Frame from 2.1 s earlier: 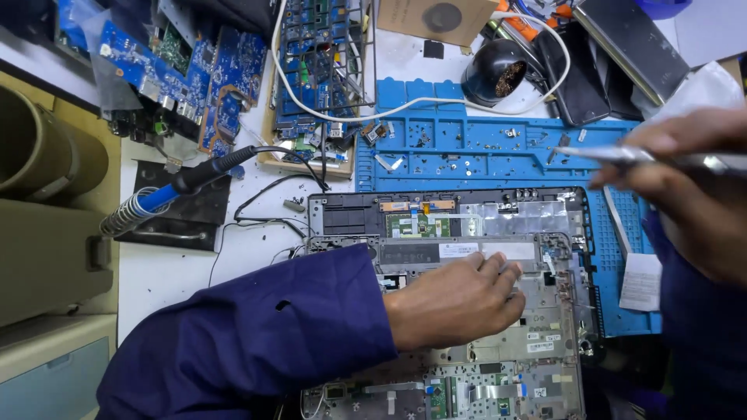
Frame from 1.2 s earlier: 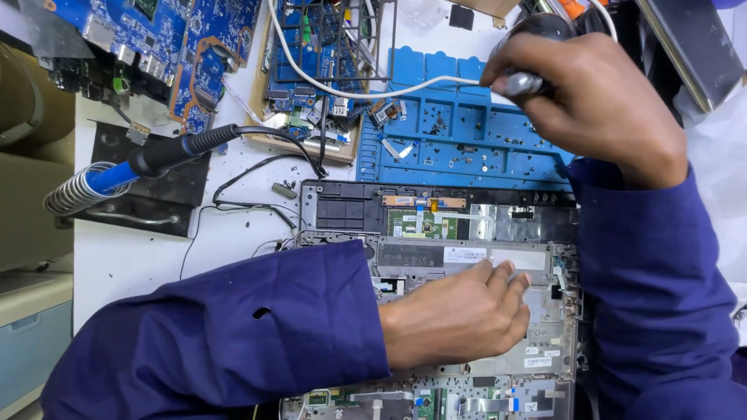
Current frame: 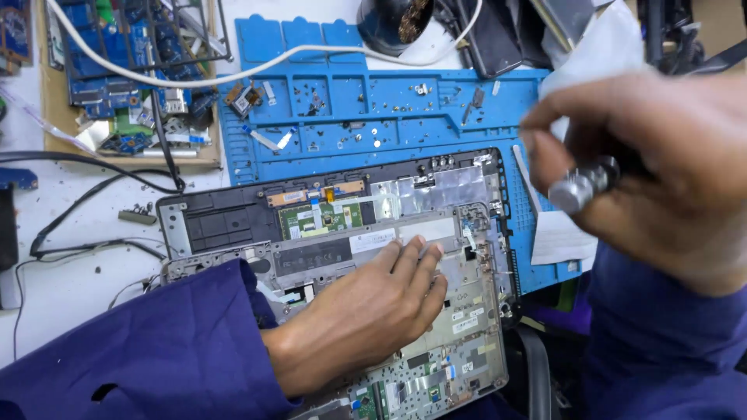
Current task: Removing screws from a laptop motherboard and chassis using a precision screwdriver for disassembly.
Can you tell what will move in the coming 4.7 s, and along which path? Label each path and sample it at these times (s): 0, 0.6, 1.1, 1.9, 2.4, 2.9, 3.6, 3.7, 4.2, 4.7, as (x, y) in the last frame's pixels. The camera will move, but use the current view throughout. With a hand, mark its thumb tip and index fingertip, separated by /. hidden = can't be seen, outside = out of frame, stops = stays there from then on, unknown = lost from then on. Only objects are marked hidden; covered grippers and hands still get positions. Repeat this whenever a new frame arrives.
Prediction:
black and silver precision screwdriver: (587, 183) (505, 240) (500, 239) (510, 242) (607, 213) (544, 195) (554, 202) (554, 201) (543, 196) (555, 193)
left hand: (423, 314)/(447, 272) (443, 335)/(450, 264) (438, 316)/(450, 262) (428, 307)/(447, 264) (439, 323)/(449, 265) (433, 317)/(447, 262) (424, 308)/(448, 263) (424, 306)/(447, 261) (424, 302)/(446, 261) (436, 325)/(451, 269)
right hand: (518, 125)/(533, 118) (495, 210)/(494, 207) (488, 209)/(486, 203) (485, 220)/(500, 209) (616, 229)/(616, 187) (540, 205)/(553, 180) (561, 223)/(575, 190) (555, 220)/(570, 187) (544, 213)/(558, 178) (545, 202)/(562, 177)

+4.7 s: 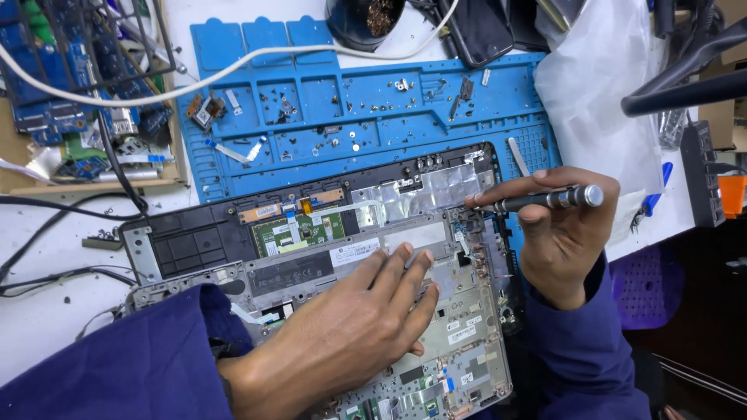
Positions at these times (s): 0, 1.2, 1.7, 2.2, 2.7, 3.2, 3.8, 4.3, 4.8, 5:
black and silver precision screwdriver: (539, 202) (533, 203) (528, 209) (543, 211) (532, 208) (533, 200) (530, 210) (529, 211) (534, 210) (527, 213)
left hand: (421, 347)/(436, 284) (418, 347)/(435, 284) (413, 335)/(435, 285) (407, 331)/(436, 284) (412, 334)/(435, 284) (407, 331)/(436, 286) (407, 333)/(435, 285) stops
right hand: (527, 213)/(548, 182) (504, 204)/(568, 175) (519, 214)/(570, 175) (505, 212)/(573, 185) (535, 212)/(576, 172) (512, 191)/(586, 171) (527, 210)/(566, 176) (533, 216)/(566, 184) (512, 205)/(569, 183) (506, 216)/(552, 185)

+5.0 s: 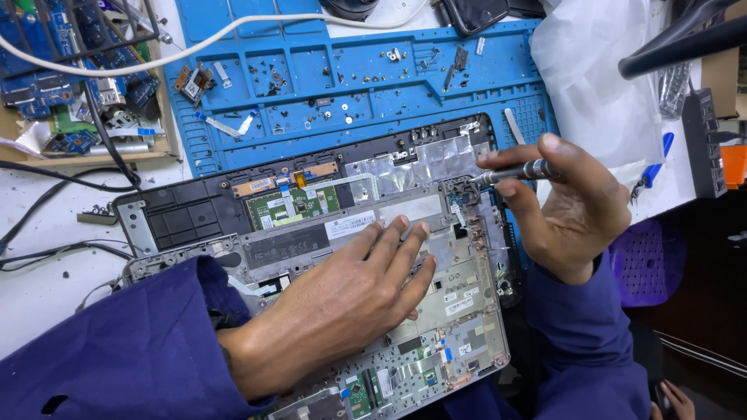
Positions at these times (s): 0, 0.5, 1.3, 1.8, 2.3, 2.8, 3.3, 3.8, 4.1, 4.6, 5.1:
black and silver precision screwdriver: (522, 173) (532, 168) (606, 241) (279, 85) (281, 73) (283, 54) (555, 339) (609, 387) (606, 291) (618, 324) (286, 81)
left hand: (409, 306)/(433, 256) (413, 309)/(429, 255) (418, 301)/(419, 252) (419, 308)/(408, 261) (418, 310)/(403, 264) (415, 309)/(407, 263) (419, 312)/(422, 257) (418, 315)/(435, 255) (413, 306)/(434, 254) (420, 306)/(423, 253) (422, 289)/(420, 252)
right hand: (502, 179)/(546, 141) (499, 169)/(562, 139) (554, 232)/(535, 194) (291, 90)/(269, 78) (301, 80)/(263, 67) (254, 67)/(231, 62) (462, 324)/(497, 308) (500, 360)/(521, 348) (545, 267)/(540, 270) (553, 271)/(535, 248) (315, 79)/(255, 68)

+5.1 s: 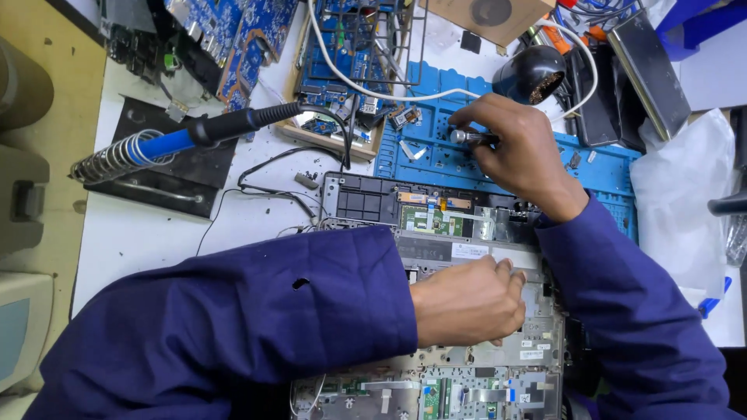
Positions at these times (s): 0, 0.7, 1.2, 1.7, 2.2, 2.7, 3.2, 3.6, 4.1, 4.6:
black and silver precision screwdriver: (470, 138) (457, 124) (455, 131) (465, 122) (469, 120) (562, 166) (676, 285) outside (651, 283) (611, 272)
left hand: (509, 326)/(512, 295) (508, 335)/(507, 292) (507, 335)/(509, 288) (510, 336)/(509, 287) (509, 339)/(507, 289) (503, 346)/(495, 301) (511, 328)/(513, 302) (509, 335)/(534, 302) (511, 324)/(538, 300) (513, 341)/(534, 299)
right hand: (488, 142)/(456, 124) (460, 132)/(455, 119) (457, 136)/(445, 122) (473, 131)/(459, 116) (471, 126)/(464, 115) (500, 179)/(518, 171) (600, 293)/(599, 279) (701, 280)/(708, 280) (614, 257)/(616, 257) (597, 266)/(594, 253)

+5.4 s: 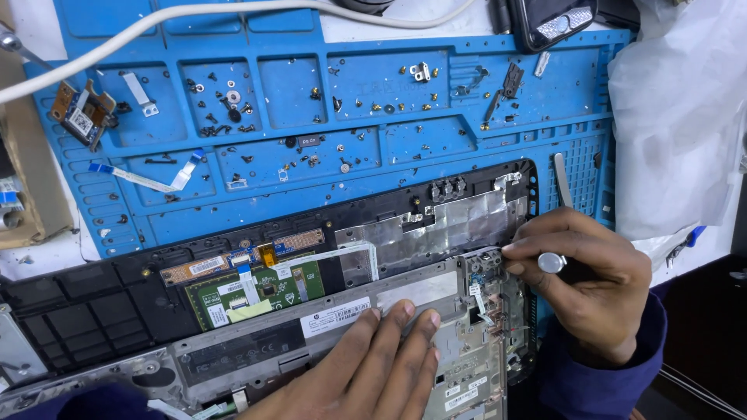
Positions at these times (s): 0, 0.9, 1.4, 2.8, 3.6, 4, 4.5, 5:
black and silver precision screwdriver: (556, 264) (553, 268) (531, 264) (622, 310) (681, 326) (684, 340) (695, 373) (670, 360)
left hand: (412, 406)/(427, 348) (403, 416)/(424, 346) (403, 409)/(419, 345) outside/(430, 361) (403, 410)/(429, 345) (427, 392)/(466, 382) (572, 409)/(510, 362) (532, 344)/(495, 368)
right hand: (507, 262)/(512, 246) (504, 259)/(508, 248) (511, 261)/(508, 258) (637, 346)/(625, 285) (745, 379)/(731, 323) outside outside/(698, 341) (736, 400)/(677, 334)

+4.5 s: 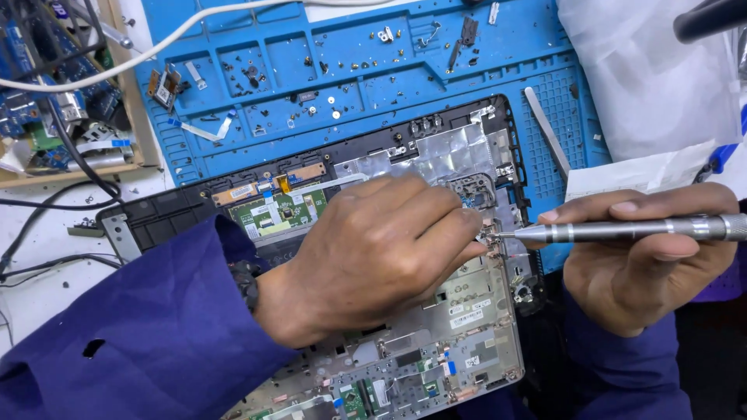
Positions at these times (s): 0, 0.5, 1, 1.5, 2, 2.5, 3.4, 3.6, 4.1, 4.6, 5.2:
black and silver precision screwdriver: (624, 231) (606, 227) (605, 232) (610, 239) (613, 206) (570, 176) (563, 177) (549, 183) (539, 171) (528, 176) (528, 178)
left hand: (494, 246)/(454, 228) (466, 209)/(444, 235) (467, 207)/(447, 233) (479, 217)/(454, 234) (447, 275)/(455, 201) (404, 258)/(442, 201) (411, 259)/(431, 214) (406, 262)/(428, 215) (399, 271)/(428, 217) (402, 271)/(419, 223) (401, 274)/(419, 224)
right hand: (672, 242)/(633, 210) (650, 239)/(617, 210) (626, 242)/(618, 213) (567, 249)/(599, 218) (583, 209)/(575, 192) (525, 175)/(582, 144) (520, 170)/(599, 141) (503, 178)/(599, 151) (540, 189)/(595, 122) (529, 176)/(578, 134) (523, 174)/(575, 150)

